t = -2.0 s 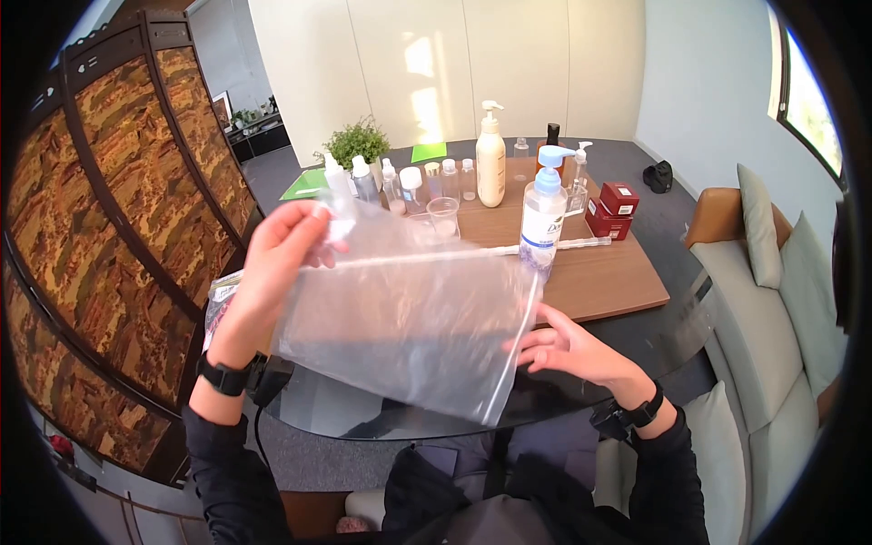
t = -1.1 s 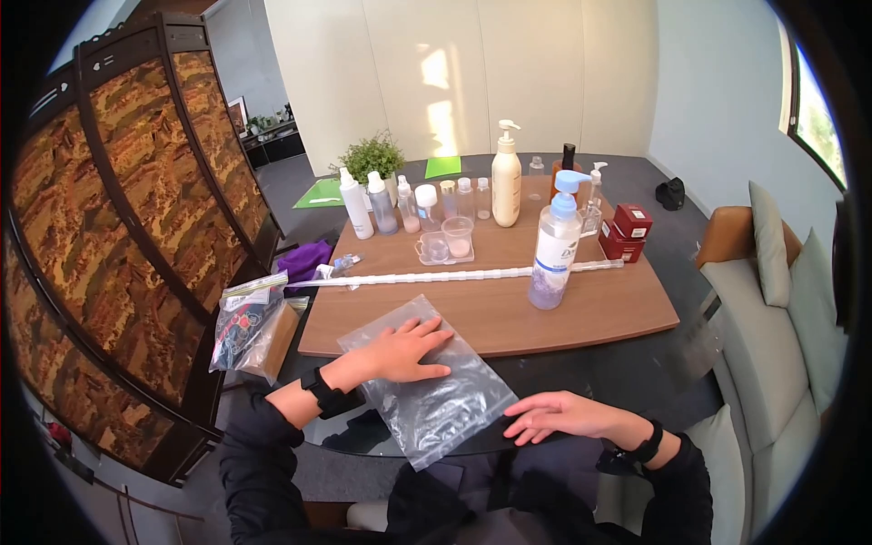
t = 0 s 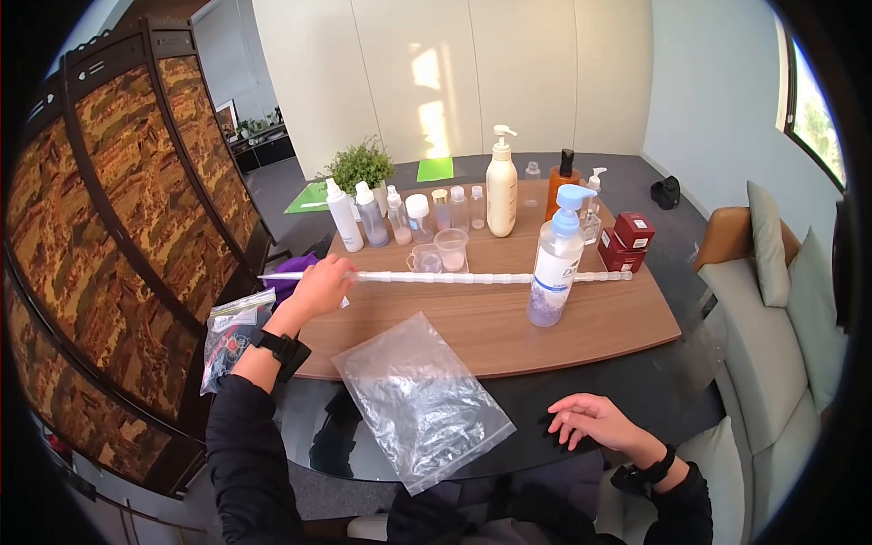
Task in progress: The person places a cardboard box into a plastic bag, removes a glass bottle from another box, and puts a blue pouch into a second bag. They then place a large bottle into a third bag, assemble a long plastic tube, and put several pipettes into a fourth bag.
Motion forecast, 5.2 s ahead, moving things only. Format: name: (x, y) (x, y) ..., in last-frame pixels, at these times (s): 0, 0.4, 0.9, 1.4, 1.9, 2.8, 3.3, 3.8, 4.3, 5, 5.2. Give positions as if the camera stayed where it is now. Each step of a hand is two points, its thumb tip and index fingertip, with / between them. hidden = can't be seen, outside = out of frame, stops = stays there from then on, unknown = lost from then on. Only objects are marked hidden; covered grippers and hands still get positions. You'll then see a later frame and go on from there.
Dove bottle with blue pump: (556, 266) (556, 266) (556, 266) (556, 266) (556, 266) (551, 274) (539, 210) (534, 209) stops
long rod of nested plastic pipette tips: (456, 278) (407, 277) (404, 276) (411, 262) (409, 211) (449, 224) (451, 235) (459, 254) (511, 289) (574, 344) (586, 371)
left hand: (350, 283)/(351, 272) (333, 279)/(338, 265) (305, 275)/(311, 261) (292, 270)/(296, 254) (275, 256)/(277, 239) (256, 296)/(258, 277) (257, 315)/(259, 298) (260, 331)/(260, 310) (331, 332)/(333, 313) (439, 421)/(456, 396) (427, 398)/(417, 355)
right hand: (564, 416)/(550, 412) (524, 401)/(515, 390) (446, 356)/(437, 329) (533, 394)/(527, 371) (544, 396)/(537, 376) (534, 302)/(553, 257) (522, 229)/(551, 204) (520, 236)/(544, 208) (529, 335)/(527, 319) (603, 366)/(614, 359) (607, 381)/(620, 369)

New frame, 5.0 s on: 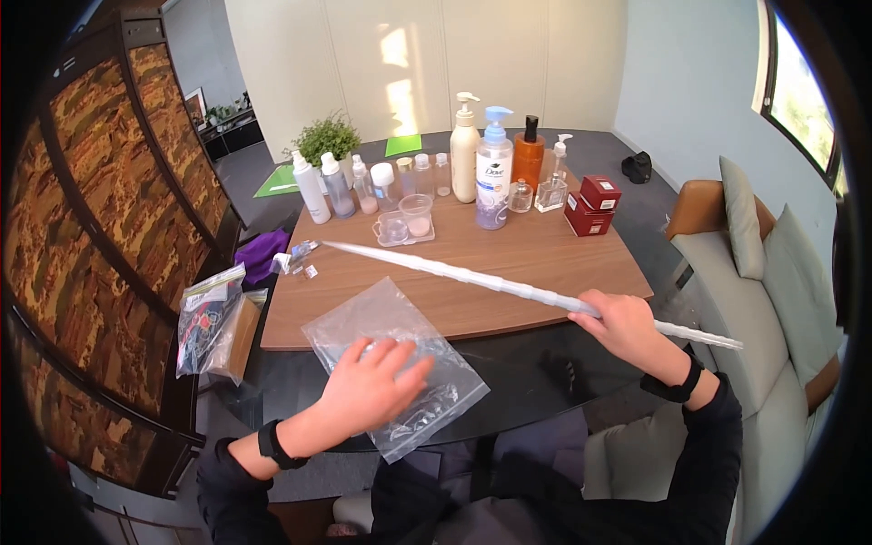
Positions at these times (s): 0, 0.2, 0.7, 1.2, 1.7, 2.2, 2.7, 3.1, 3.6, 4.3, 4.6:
clear plastic zip bag: (396, 365) (394, 365) (397, 347) stops
long rod of nested plastic pipette tips: (541, 294) (557, 321) (563, 315) (549, 329) (522, 340) (506, 348) (521, 346) (526, 361) (516, 348) (524, 364) (524, 351)
left hand: (410, 381)/(424, 354) (397, 361)/(386, 319) (369, 315)/(357, 297) (341, 318)/(339, 305) (410, 350)/(410, 319) (435, 366)/(425, 338) (381, 327)/(372, 302) (467, 382)/(454, 359) (394, 357)/(385, 341) (468, 385)/(460, 369) (434, 379)/(416, 358)
right hand: (574, 321)/(585, 314) (580, 336)/(592, 324) (614, 338)/(625, 326) (631, 343)/(638, 329) (589, 351)/(595, 328) (577, 356)/(581, 335) (577, 359)/(582, 340) (555, 370)/(560, 351) (579, 357)/(583, 342) (559, 372)/(563, 351) (575, 359)/(580, 339)

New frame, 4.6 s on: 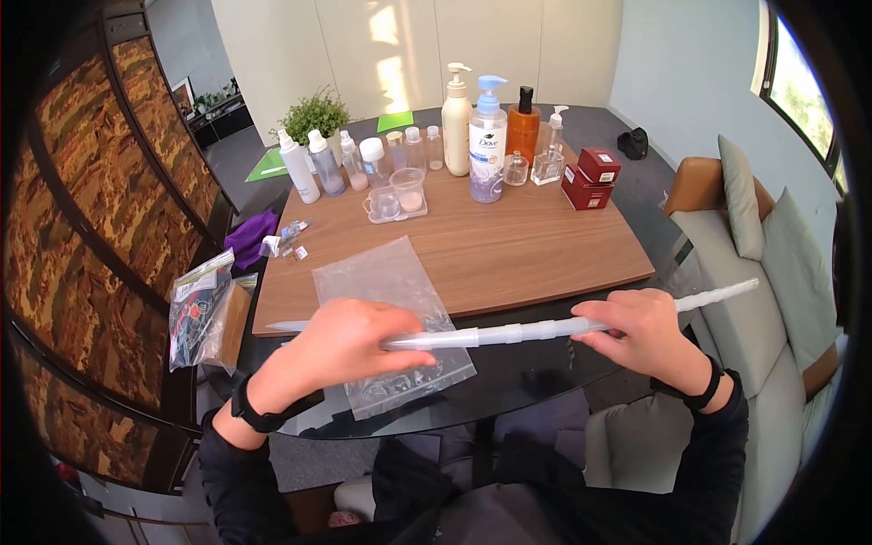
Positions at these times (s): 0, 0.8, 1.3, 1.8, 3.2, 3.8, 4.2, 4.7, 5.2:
long rod of nested plastic pipette tips: (525, 331) (527, 337) (532, 331) (527, 335) (559, 286) (555, 287) (560, 293) (571, 305) (564, 323)
bunch of loose clear pipette tips: (361, 331) (366, 308) (366, 285) (366, 301) (364, 229) (355, 219) (360, 235) (297, 220) (397, 327)
left hand: (429, 363)/(409, 340) (471, 360)/(460, 338) (476, 348)/(464, 331) (467, 355)/(463, 320) (363, 155)/(359, 150) (375, 186)/(335, 144) (388, 205)/(353, 173) (312, 187)/(326, 192) (436, 338)/(461, 319)

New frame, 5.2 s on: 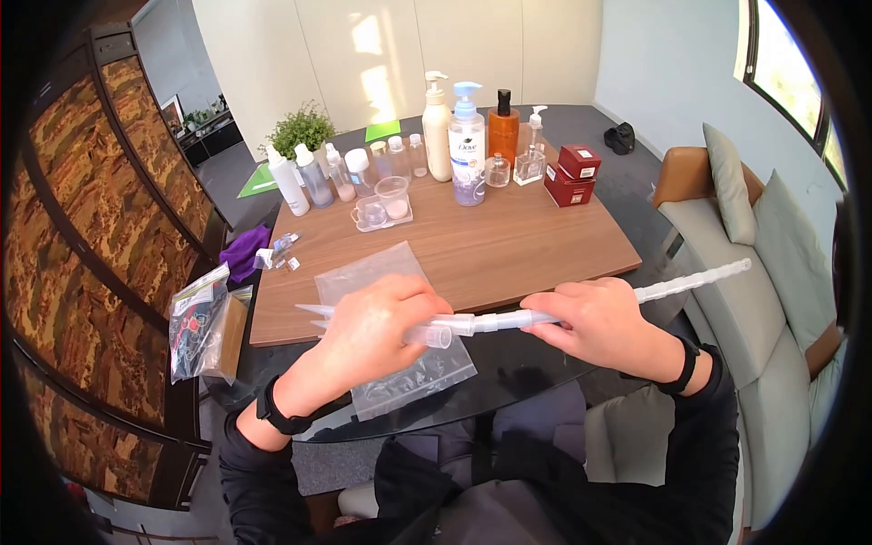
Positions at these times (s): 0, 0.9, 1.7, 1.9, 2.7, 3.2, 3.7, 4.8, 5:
long rod of nested plastic pipette tips: (542, 315) (535, 317) (524, 316) (516, 313) (520, 315) (512, 294) (508, 291) (521, 305) (523, 309)
bunch of loose clear pipette tips: (381, 326) (384, 329) (379, 328) (370, 326) (400, 324) (347, 314) (325, 311) (395, 323) (398, 326)
left hand: (420, 335)/(442, 315) (436, 342)/(449, 324) (427, 352)/(427, 328) (407, 344)/(420, 318) (435, 336)/(463, 309) (374, 315)/(393, 294) (355, 310)/(370, 291) (435, 323)/(455, 298) (432, 334)/(452, 306)
right hand: (532, 329)/(539, 311) (517, 333)/(521, 314) (508, 336)/(515, 310) (511, 331)/(518, 307) (514, 332)/(506, 305) (550, 305)/(543, 282) (565, 298)/(556, 274) (529, 320)/(520, 295) (524, 323)/(516, 299)

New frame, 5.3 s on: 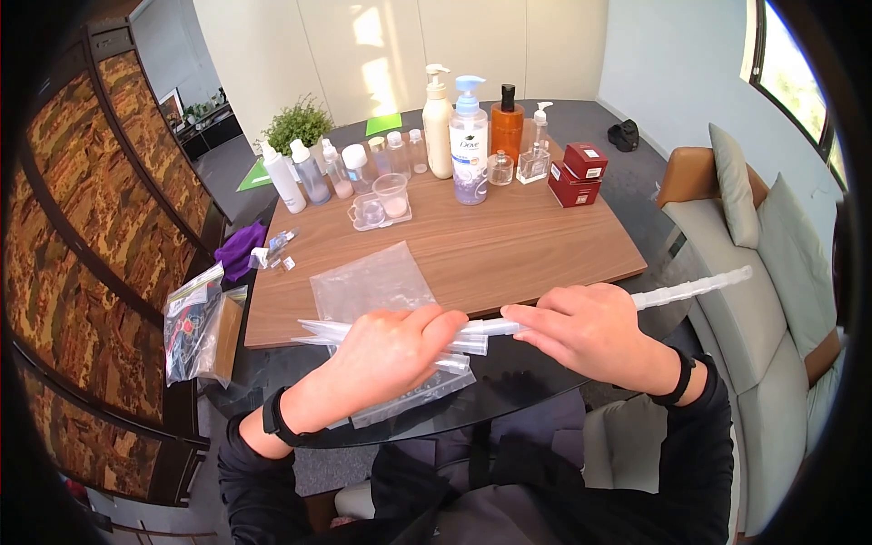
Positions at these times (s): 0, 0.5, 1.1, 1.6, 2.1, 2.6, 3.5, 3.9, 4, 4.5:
long rod of nested plastic pipette tips: (531, 323) (529, 334) (546, 317) (588, 273) (574, 294) (529, 318) (529, 324) (540, 335) stops
bunch of loose clear pipette tips: (395, 343) (398, 359) (365, 337) (328, 290) (335, 293) (391, 314) (386, 317) (415, 336) stops
left hand: (430, 356)/(459, 318) (435, 373)/(459, 338) (400, 349)/(423, 315) (356, 288)/(361, 251) (367, 295)/(360, 262) (427, 327)/(428, 295) (438, 344)/(428, 318) (460, 363)/(459, 337) (464, 367)/(461, 339) (461, 373)/(454, 341)
right hand: (525, 338)/(517, 315) (532, 346)/(517, 325) (567, 328)/(560, 303) (593, 292)/(588, 273) (575, 309)/(569, 292) (519, 335)/(515, 308) (520, 340)/(519, 320) (507, 357)/(497, 334) (508, 358)/(496, 335) (511, 362)/(506, 346)

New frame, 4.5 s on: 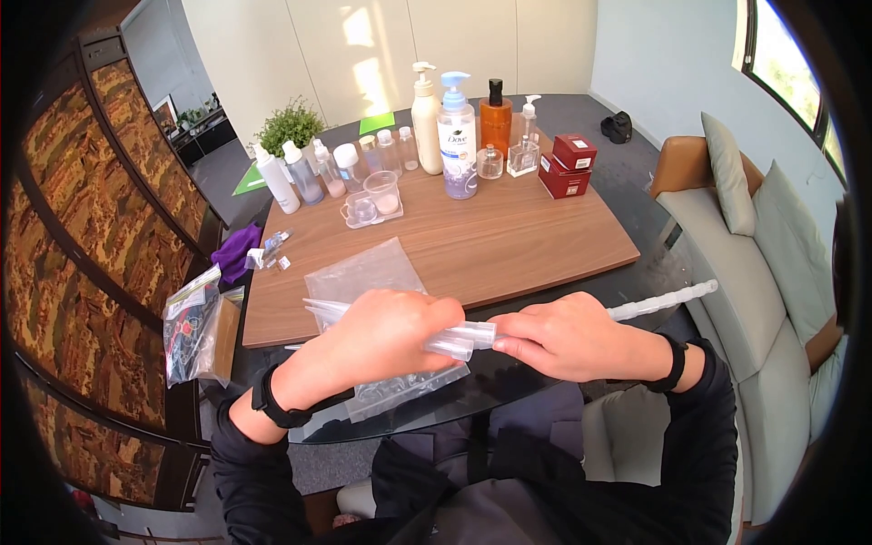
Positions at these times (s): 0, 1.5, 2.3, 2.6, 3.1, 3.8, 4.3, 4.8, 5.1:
long rod of nested plastic pipette tips: (529, 327) (524, 331) (589, 225) (578, 204) (521, 268) (471, 255) (471, 266) stops
bunch of loose clear pipette tips: (409, 331) (405, 338) (350, 224) (338, 230) (300, 227) (357, 246) (421, 279) (404, 308) (417, 308)
left hand: (451, 363)/(443, 331) (448, 367)/(436, 343) (383, 230)/(373, 210) (359, 192)/(357, 186) (314, 192)/(318, 184) (379, 232)/(378, 229) (453, 286)/(432, 252) (448, 325)/(441, 312) (455, 332)/(455, 310)
right hand: (500, 351)/(496, 335) (493, 362)/(495, 333) (557, 240)/(549, 226) (551, 216)/(545, 225) (446, 294)/(469, 282) (411, 263)/(407, 250) (433, 265)/(411, 244) (422, 340)/(408, 296) (409, 352)/(395, 298)

